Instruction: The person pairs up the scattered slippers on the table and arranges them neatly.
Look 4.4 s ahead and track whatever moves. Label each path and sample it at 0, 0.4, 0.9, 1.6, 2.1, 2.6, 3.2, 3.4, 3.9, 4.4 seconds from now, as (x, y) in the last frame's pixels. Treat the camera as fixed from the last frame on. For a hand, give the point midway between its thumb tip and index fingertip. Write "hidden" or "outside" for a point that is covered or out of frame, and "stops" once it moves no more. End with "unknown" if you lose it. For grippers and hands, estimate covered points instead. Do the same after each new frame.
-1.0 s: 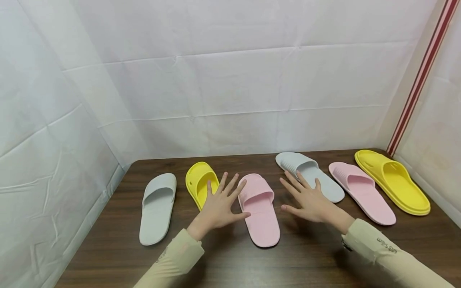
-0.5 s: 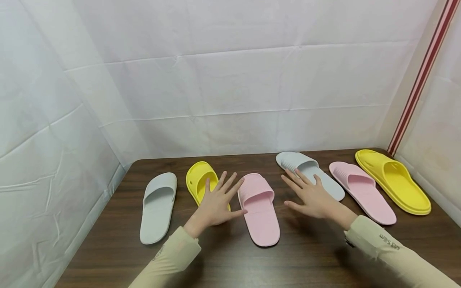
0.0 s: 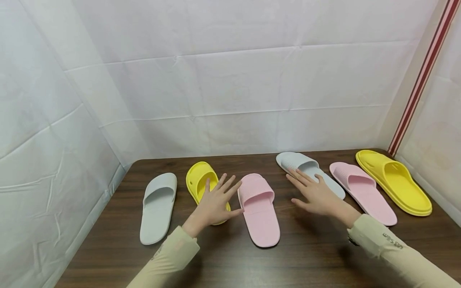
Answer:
left hand: (238, 193) (236, 192) (232, 189) (223, 183) (216, 179) (212, 176) (209, 175) (213, 174) (224, 174) (234, 177)
right hand: (282, 185) (287, 184) (294, 180) (310, 173) (330, 170) (340, 170) (350, 168) (350, 168) (348, 170) (340, 169)

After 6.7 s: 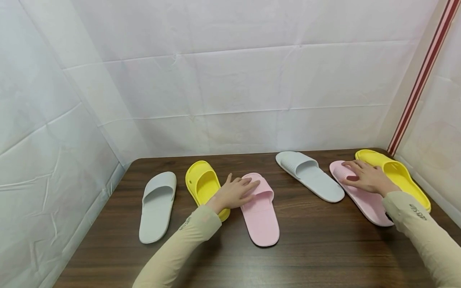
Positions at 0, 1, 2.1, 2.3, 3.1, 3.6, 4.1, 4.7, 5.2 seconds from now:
pink slipper: (259, 209) (259, 209) (259, 209) (258, 210) (257, 214) (257, 217) stops
pink slipper: (363, 192) (364, 193) (348, 195) (344, 196) (318, 201) (305, 206) (297, 210) stops
right hand: (332, 171) (335, 170) (323, 172) (320, 172) (297, 179) (285, 183) (276, 186) stops

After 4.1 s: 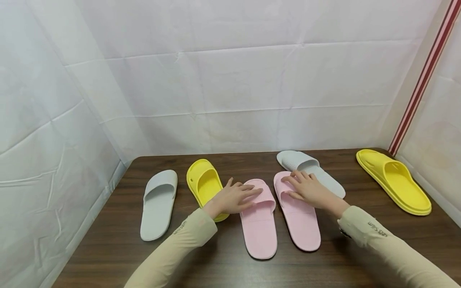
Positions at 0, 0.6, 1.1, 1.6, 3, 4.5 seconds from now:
left hand: (253, 195) (254, 195) (257, 194) (258, 193) (258, 192) (245, 185)
right hand: (277, 185) (277, 185) (277, 185) (278, 184) (288, 180) (320, 171)

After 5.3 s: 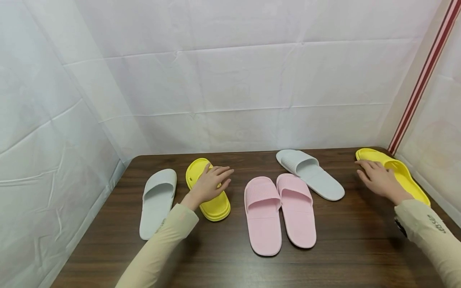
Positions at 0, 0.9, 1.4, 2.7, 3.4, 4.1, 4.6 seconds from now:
yellow slipper: (208, 190) (208, 190) (208, 190) (208, 190) (206, 195) (201, 204) (200, 206)
left hand: (228, 174) (211, 169) (209, 169) (210, 170) (209, 174) (208, 183) unknown
right hand: (346, 165) (362, 158) (368, 159) (368, 160) unknown

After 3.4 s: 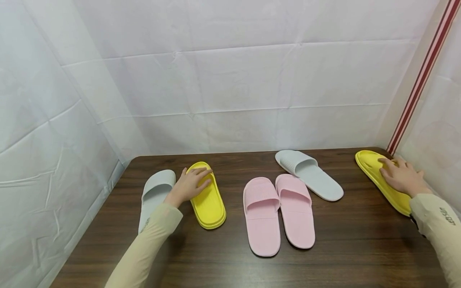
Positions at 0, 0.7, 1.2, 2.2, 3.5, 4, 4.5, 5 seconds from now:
yellow slipper: (205, 196) (200, 205) (199, 207) (197, 212) stops
yellow slipper: (392, 183) (391, 184) (391, 186) (391, 193) (391, 200) stops
left hand: (208, 174) (207, 184) unknown

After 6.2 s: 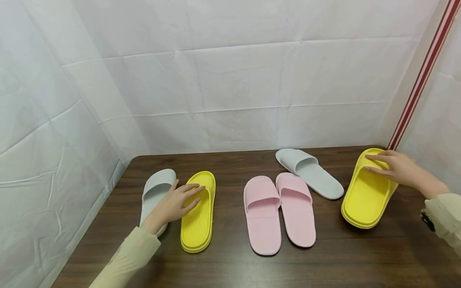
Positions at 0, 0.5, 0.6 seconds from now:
yellow slipper: (370, 188) (355, 189) (350, 189)
right hand: (356, 162) (341, 163) (337, 162)

